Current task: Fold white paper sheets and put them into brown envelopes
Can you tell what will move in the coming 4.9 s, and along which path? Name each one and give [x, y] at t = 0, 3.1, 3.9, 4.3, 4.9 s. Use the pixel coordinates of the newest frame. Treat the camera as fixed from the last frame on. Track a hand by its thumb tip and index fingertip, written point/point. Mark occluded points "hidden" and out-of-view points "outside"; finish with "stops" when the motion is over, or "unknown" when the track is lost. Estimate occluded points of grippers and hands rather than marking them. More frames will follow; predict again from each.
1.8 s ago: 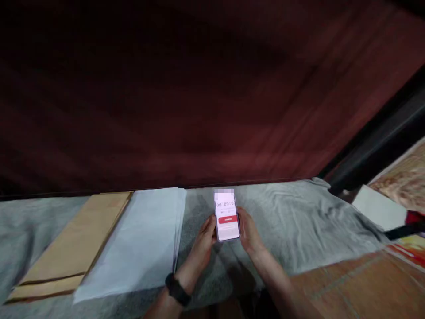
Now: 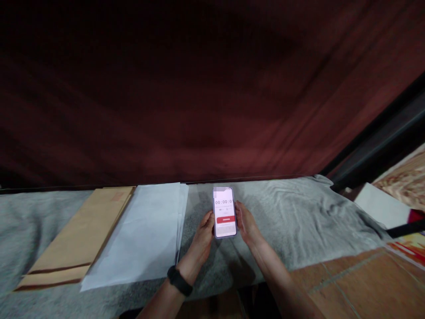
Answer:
smartphone in lilac case: [224, 212] hidden [293, 209] stops
white paper sheet: [147, 230] [228, 233] [217, 220] stops
left hand: [216, 213]/[220, 212] [240, 263]/[249, 248] [238, 248]/[239, 233] [237, 252]/[237, 234] [225, 252]/[226, 236]

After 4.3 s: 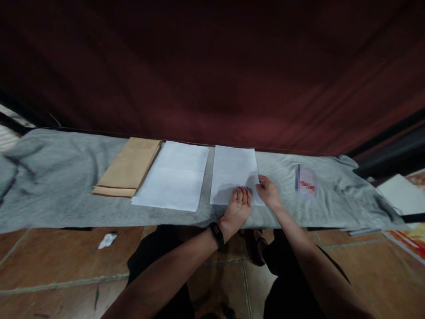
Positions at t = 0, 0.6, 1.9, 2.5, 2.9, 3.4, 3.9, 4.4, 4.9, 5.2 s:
left hand: [247, 203]/[249, 191] [237, 202]/[238, 191] [218, 186]/[220, 189] [215, 178]/[215, 170] [215, 180]/[214, 169] [216, 180]/[219, 174] [235, 180]/[240, 170] [232, 179]/[229, 167] [228, 177]/[228, 164] [232, 179]/[235, 168]
right hand: [259, 186]/[256, 178] [251, 196]/[249, 183] [261, 194]/[257, 200] [259, 183]/[257, 187] [259, 185]/[258, 189] [239, 183]/[239, 171] [236, 188]/[233, 176] [245, 183]/[246, 173] [247, 176]/[248, 166] [235, 174]/[234, 165]

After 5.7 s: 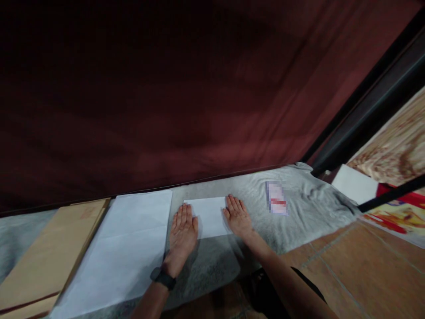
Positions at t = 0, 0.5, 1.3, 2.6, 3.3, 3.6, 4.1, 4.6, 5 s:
white paper sheet: [209, 217] [208, 217] [210, 218] [214, 217] [210, 226] stops
left hand: [193, 220]/[189, 207] [202, 225]/[201, 209] [195, 228]/[189, 214] [203, 231]/[202, 221] [207, 230]/[205, 214] [206, 227]/[199, 212] [209, 232]/[210, 214] [204, 237]/[202, 219] [201, 251]/[197, 231]
right hand: [225, 211]/[227, 199] [212, 224]/[211, 209] [235, 214]/[235, 205] [213, 244]/[207, 254] [212, 236]/[205, 222] [221, 219]/[218, 207] [206, 218]/[202, 208] [219, 216]/[219, 203] [225, 238]/[221, 221]

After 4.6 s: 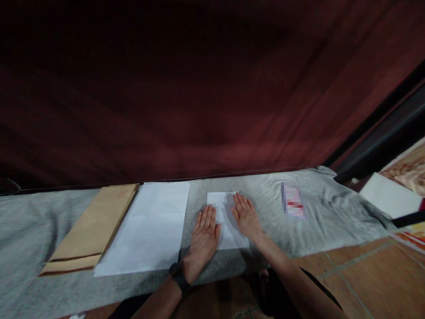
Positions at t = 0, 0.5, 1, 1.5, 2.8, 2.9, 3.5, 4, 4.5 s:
white paper sheet: [225, 219] [225, 219] [225, 219] [224, 221] [222, 232] [223, 237] [221, 231] [221, 223] [221, 220]
left hand: [217, 227]/[216, 210] [215, 240]/[211, 221] [206, 219]/[205, 209] [215, 208]/[213, 209] [194, 242]/[213, 236] [192, 247]/[215, 240] [204, 252]/[215, 246] [208, 238]/[211, 240] [204, 224]/[204, 225]
right hand: [233, 210]/[233, 198] [238, 231]/[235, 215] [243, 214]/[241, 206] [238, 205]/[238, 206] [249, 239]/[233, 237] [248, 244]/[231, 241] [240, 246]/[231, 240] [239, 236]/[234, 235] [238, 223]/[240, 207]

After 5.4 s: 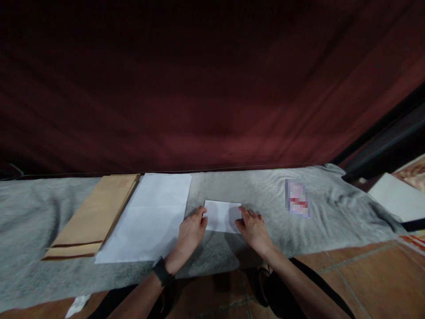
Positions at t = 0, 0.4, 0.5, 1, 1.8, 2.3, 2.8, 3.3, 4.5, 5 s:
left hand: [203, 218]/[206, 214] [204, 219]/[208, 214] [204, 219]/[208, 214] [222, 221]/[222, 207] [215, 219]/[211, 204] [216, 219]/[214, 204] [219, 223]/[219, 207] [220, 224]/[219, 207] [218, 230]/[218, 211] [213, 233]/[213, 213]
right hand: [241, 221]/[238, 208] [222, 223]/[220, 209] [220, 225]/[219, 210] [222, 225]/[220, 209] [236, 224]/[236, 208] [227, 224]/[224, 208] [231, 226]/[230, 209] [242, 223]/[242, 207] [239, 227]/[238, 211] [242, 227]/[242, 211]

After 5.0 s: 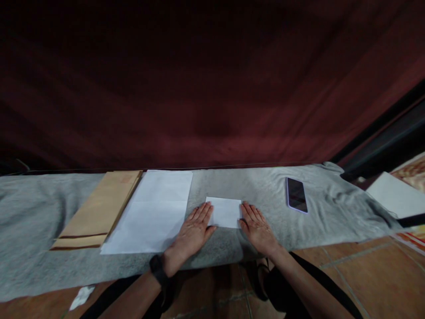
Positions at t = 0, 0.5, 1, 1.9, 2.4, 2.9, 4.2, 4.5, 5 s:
left hand: [214, 227]/[213, 209] [211, 225]/[214, 215] [209, 208]/[211, 207] [225, 224]/[220, 204] [210, 228]/[208, 210] [215, 227]/[220, 210] [209, 230]/[207, 210] [213, 234]/[214, 214] [196, 224]/[195, 209]
right hand: [242, 222]/[241, 207] [231, 229]/[227, 213] [239, 210]/[235, 212] [222, 227]/[217, 212] [239, 224]/[238, 208] [219, 222]/[217, 208] [234, 232]/[233, 214] [219, 230]/[216, 214] [227, 229]/[225, 213]

